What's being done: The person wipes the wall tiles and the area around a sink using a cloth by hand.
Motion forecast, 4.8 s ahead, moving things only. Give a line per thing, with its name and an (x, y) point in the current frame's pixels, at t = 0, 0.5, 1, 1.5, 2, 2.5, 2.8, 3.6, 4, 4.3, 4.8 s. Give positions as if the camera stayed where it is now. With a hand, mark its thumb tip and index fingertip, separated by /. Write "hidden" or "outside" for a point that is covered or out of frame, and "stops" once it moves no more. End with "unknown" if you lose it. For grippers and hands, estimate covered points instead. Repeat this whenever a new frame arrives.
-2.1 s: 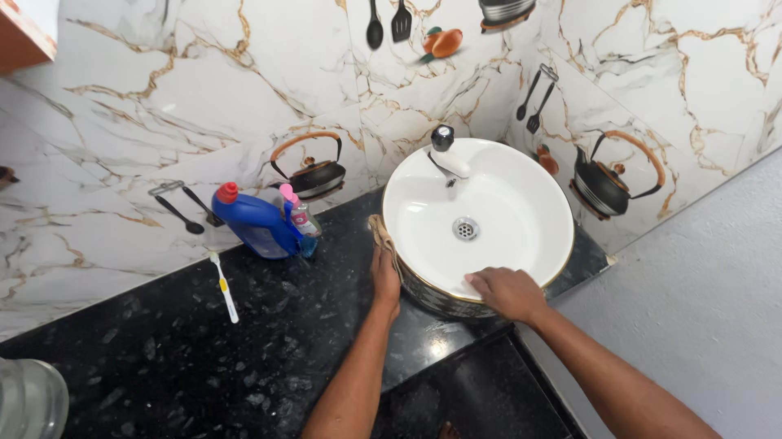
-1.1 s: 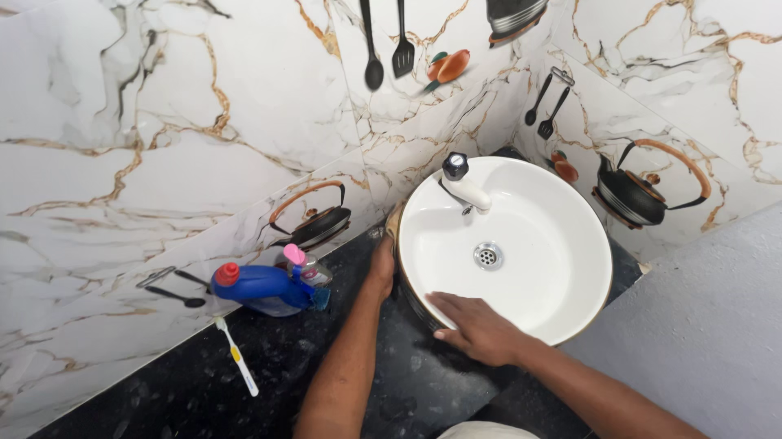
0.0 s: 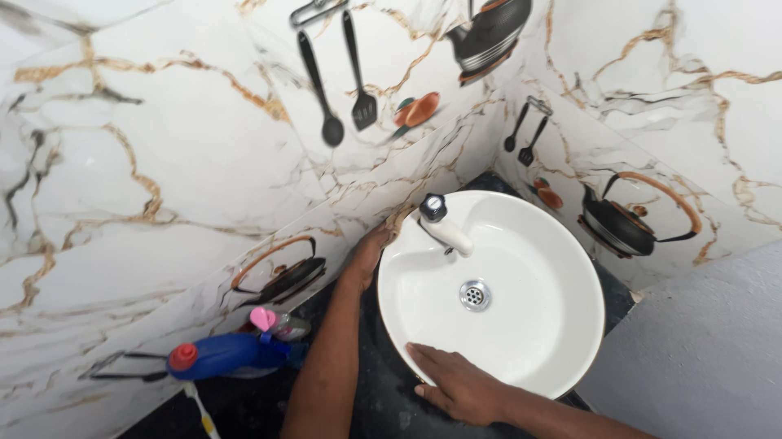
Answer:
tan cleaning cloth: (396, 223) (392, 245) (436, 315) (422, 215) (442, 254) (448, 226) (451, 232) (468, 221) (425, 207) (451, 197) (468, 199)
left hand: (393, 229)/(400, 221) (382, 273)/(391, 247) (425, 335)/(424, 302) (403, 288)/(401, 265) (404, 297)/(403, 279) (418, 280)/(412, 260) (417, 279)/(410, 263) (418, 272)/(413, 261) stops
right hand: (419, 390)/(409, 346) (412, 393)/(406, 351) (451, 340)/(445, 309) (429, 250)/(413, 225) (442, 282)/(432, 256) (445, 248)/(438, 232) (454, 255)/(447, 248) (476, 205)/(466, 207) (433, 221)/(423, 201) (459, 208)/(450, 195) (489, 216)/(470, 198)

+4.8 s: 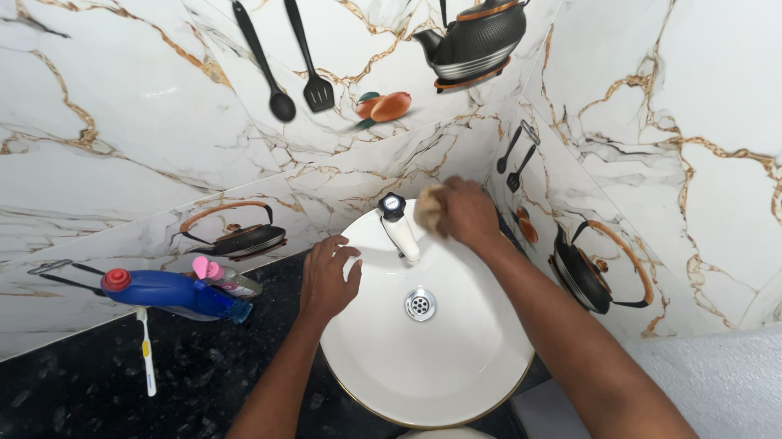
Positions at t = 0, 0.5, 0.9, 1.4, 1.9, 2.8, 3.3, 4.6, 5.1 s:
tan cleaning cloth: (430, 207) (452, 192) (445, 201) (409, 199) (409, 158) (476, 130) (465, 192) (463, 179) (481, 156)
left hand: (358, 265)/(356, 256) (358, 265)/(356, 256) (359, 268)/(357, 260) (362, 271)/(359, 261) (363, 276)/(360, 264) (363, 276)/(360, 262) (365, 276)/(361, 261) (358, 284)/(352, 267) (361, 288)/(356, 269)
right hand: (445, 229)/(433, 206) (460, 207)/(453, 193) (459, 198)/(456, 192) (421, 190)/(415, 199) (441, 131)/(418, 140) (495, 120)/(480, 115) (462, 182)/(457, 175) (441, 180)/(451, 174) (443, 167)/(481, 138)

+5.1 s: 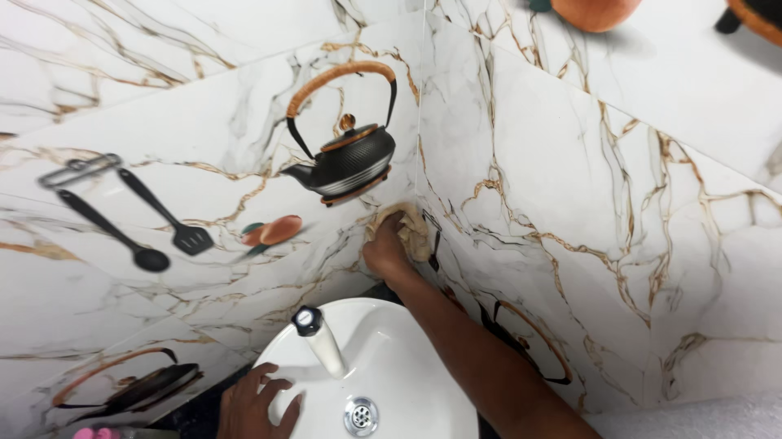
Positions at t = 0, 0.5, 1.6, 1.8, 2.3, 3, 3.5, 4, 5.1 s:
tan cleaning cloth: (407, 228) (395, 268) (365, 261) (364, 304) (361, 301) (374, 294) (369, 215) (347, 239) (297, 278)
left hand: (297, 401)/(289, 379) (294, 400)/(285, 380) (300, 341)/(303, 336) (317, 327)/(350, 309) (276, 320)/(308, 303) (344, 302)/(360, 292) (272, 371)/(264, 355) (294, 373)/(269, 340) (254, 360)/(258, 349)
right hand: (371, 245)/(403, 210) (390, 262)/(390, 259) (362, 243)/(358, 241) (357, 275)/(347, 262) (400, 240)/(415, 245) (377, 293)/(372, 282) (340, 182)/(377, 212) (377, 172)/(354, 193) (279, 236)/(274, 253)

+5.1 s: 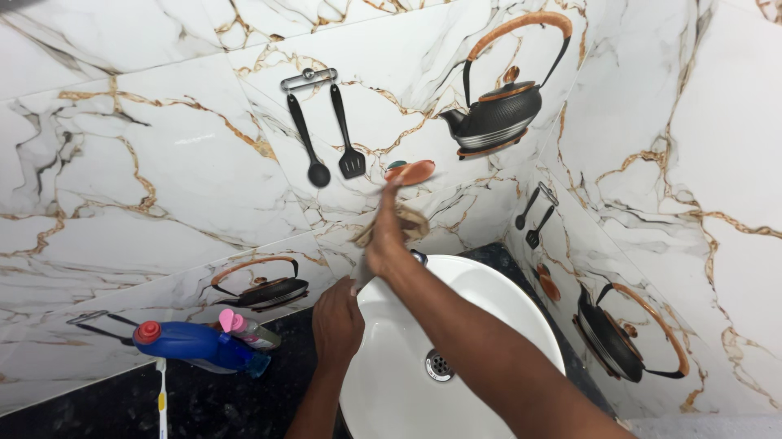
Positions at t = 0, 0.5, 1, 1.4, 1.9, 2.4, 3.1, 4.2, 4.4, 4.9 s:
tan cleaning cloth: (397, 226) (328, 237) (338, 245) (394, 252) (377, 240) (360, 280) (347, 244) (411, 248) (391, 258) (333, 281)
left hand: (352, 289)/(353, 281) (328, 257)/(342, 260) (325, 249)/(331, 242) (379, 248)/(390, 253) (364, 243)/(378, 246) (346, 283)/(355, 285) (332, 243)/(345, 250) (398, 250)/(409, 252) (375, 267)/(387, 270) (313, 273)/(319, 289)
right hand: (396, 180)/(374, 201) (372, 181)/(322, 214) (456, 227)/(457, 226) (464, 250)/(471, 257) (463, 249)/(475, 263) (462, 250)/(479, 271) (464, 248)/(478, 263) stops

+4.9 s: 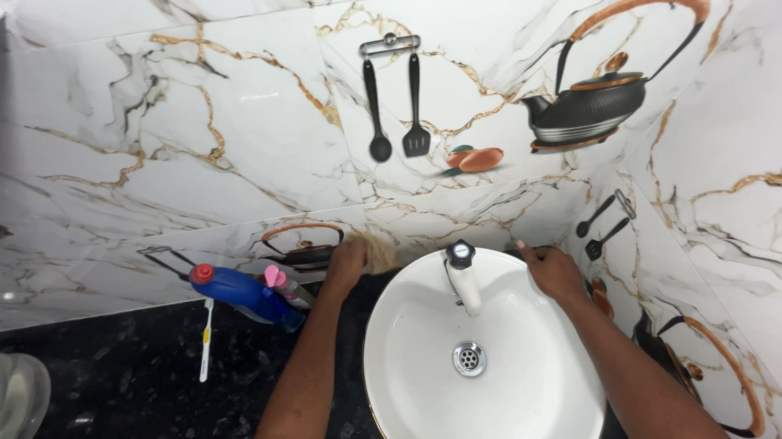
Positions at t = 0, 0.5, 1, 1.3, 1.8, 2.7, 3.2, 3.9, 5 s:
tan cleaning cloth: (376, 254) (381, 228) (539, 207) (505, 221) (462, 239) (448, 232) (476, 220) (558, 117) (475, 62)
left hand: (358, 242)/(362, 259) (385, 214)/(375, 240) (453, 240)/(452, 221) (404, 270)/(397, 252) (409, 270)/(398, 253) (411, 269)/(399, 260) (413, 272)/(399, 260) (411, 269)/(397, 255) (401, 273)/(390, 263)
right hand: (518, 244)/(530, 263) (519, 244)/(526, 261) (531, 221)/(535, 217) (486, 239)/(488, 245) (475, 225)/(470, 230) (534, 200)/(476, 204) (580, 194)/(500, 194) (662, 81)/(566, 94) (431, 115)/(489, 26)

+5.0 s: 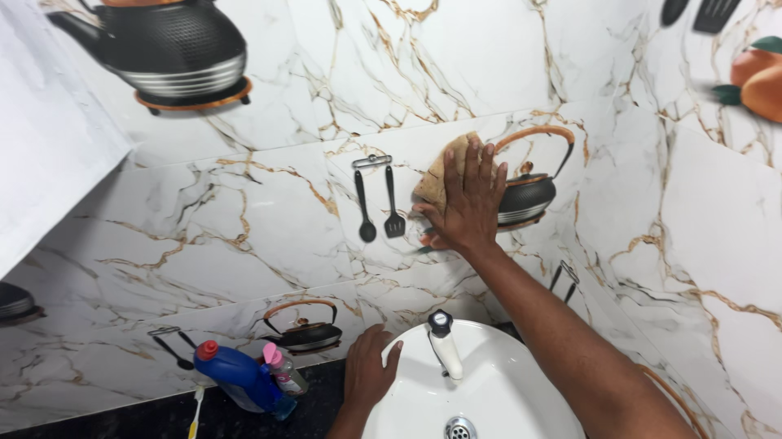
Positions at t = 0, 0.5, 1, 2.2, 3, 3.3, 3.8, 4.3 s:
tan cleaning cloth: (445, 173) (381, 190) (506, 123) (442, 143) (505, 137) (577, 106) (500, 149) (558, 108)
left hand: (398, 342)/(388, 334) (355, 225)/(334, 198) (361, 185)/(354, 146) (392, 171)/(389, 136) (448, 154)/(460, 116) (447, 152)/(461, 115) (448, 154)/(462, 115) (367, 164)/(370, 117)
right hand: (416, 208)/(452, 151) (369, 222)/(362, 182) (475, 136)/(524, 103) (426, 178)/(438, 124) (482, 164)/(512, 114) (542, 125)/(601, 83) (473, 178)/(492, 129) (525, 109)/(583, 82)

